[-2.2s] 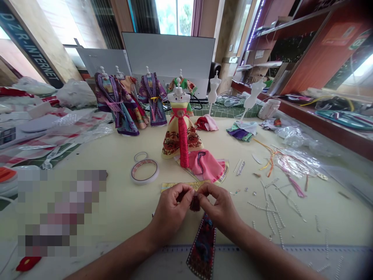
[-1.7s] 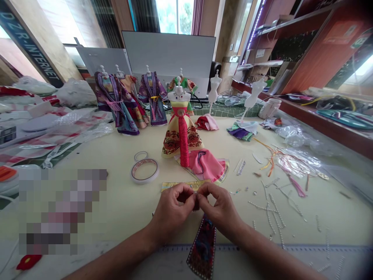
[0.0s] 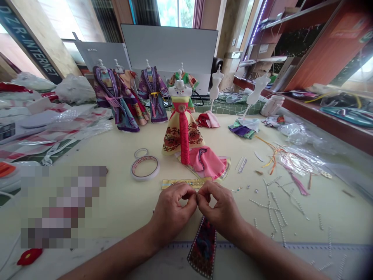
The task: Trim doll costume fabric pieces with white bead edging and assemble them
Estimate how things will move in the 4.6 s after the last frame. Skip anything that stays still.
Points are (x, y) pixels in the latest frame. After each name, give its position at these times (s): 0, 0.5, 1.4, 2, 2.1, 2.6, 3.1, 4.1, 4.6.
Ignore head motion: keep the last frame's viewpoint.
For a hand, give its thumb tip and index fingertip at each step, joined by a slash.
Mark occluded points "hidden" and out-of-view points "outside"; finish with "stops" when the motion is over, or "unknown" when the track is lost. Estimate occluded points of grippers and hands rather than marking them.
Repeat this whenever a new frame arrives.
small red bead-edged fabric strip: hidden (198, 198) (193, 193) (192, 203) (190, 209) stops
small red bead-edged fabric strip: hidden hidden (161, 230) (161, 230) (161, 230) (161, 230) (160, 228) (192, 192) (192, 195)
left hand: (193, 195)/(196, 201) (197, 192)/(198, 196) (189, 179)/(189, 183) (184, 182)/(184, 180) (180, 178)/(179, 177) (159, 207)/(153, 211) (159, 208)/(157, 214) (194, 193)/(195, 192) (196, 195)/(196, 199)
right hand: (201, 196)/(203, 203) (202, 194)/(203, 201) (196, 193)/(197, 183) (198, 199)/(194, 188) (198, 199)/(193, 190) (196, 197)/(193, 193) (196, 196)/(193, 193) (195, 194)/(196, 200) (197, 195)/(198, 200)

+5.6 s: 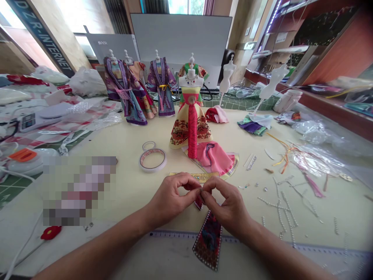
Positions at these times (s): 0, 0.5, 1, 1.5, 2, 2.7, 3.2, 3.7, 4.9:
left hand: (201, 190)/(202, 192) (198, 194)/(198, 199) (199, 194)/(201, 198) (199, 192)/(201, 197) (200, 192)/(203, 191) (198, 190)/(199, 191) (197, 192)/(200, 196) (198, 193)/(202, 196) (200, 194)/(201, 199)

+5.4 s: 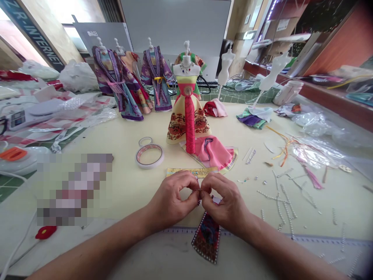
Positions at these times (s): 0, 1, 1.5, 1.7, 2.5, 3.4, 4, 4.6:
small red bead-edged fabric strip: (200, 194) (200, 195) (200, 196) (200, 198) (198, 197) (200, 186) stops
left hand: (197, 191)/(199, 195) (197, 191)/(196, 197) (197, 190)/(196, 196) (197, 190)/(198, 197) (200, 188)/(199, 192) (203, 181)/(201, 187) (201, 183)/(202, 190) (200, 184)/(201, 191)
right hand: (207, 191)/(208, 199) (207, 189)/(207, 198) (208, 189)/(207, 198) (208, 188)/(208, 197) (204, 187)/(205, 194) (209, 182)/(207, 182) (206, 183)/(201, 185) (207, 184)/(207, 190)

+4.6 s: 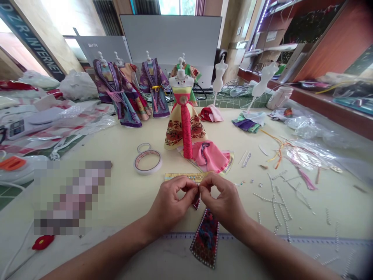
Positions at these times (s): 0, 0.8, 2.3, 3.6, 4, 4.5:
small red bead-edged fabric strip: (197, 192) (195, 190) (194, 191) (195, 191) (196, 192) (193, 200)

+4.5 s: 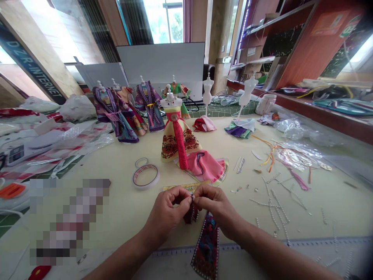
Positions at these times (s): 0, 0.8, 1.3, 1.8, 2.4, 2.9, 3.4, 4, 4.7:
small red bead-edged fabric strip: (189, 212) (191, 205) (190, 203) (191, 206) (192, 207) (190, 210) (190, 202) (188, 209) (188, 209)
left hand: (195, 198)/(193, 207) (191, 197)/(191, 200) (193, 192)/(193, 198) (192, 199)/(194, 203) (194, 198)/(194, 203) (193, 198)/(192, 206) (197, 197)/(195, 198) (195, 200)/(192, 205) (193, 198)/(193, 203)
right hand: (196, 203)/(196, 206) (196, 201)/(196, 206) (194, 192)/(194, 200) (195, 200)/(198, 208) (196, 200)/(199, 208) (197, 199)/(195, 209) (195, 194)/(198, 204) (195, 201)/(197, 207) (195, 200)/(196, 207)

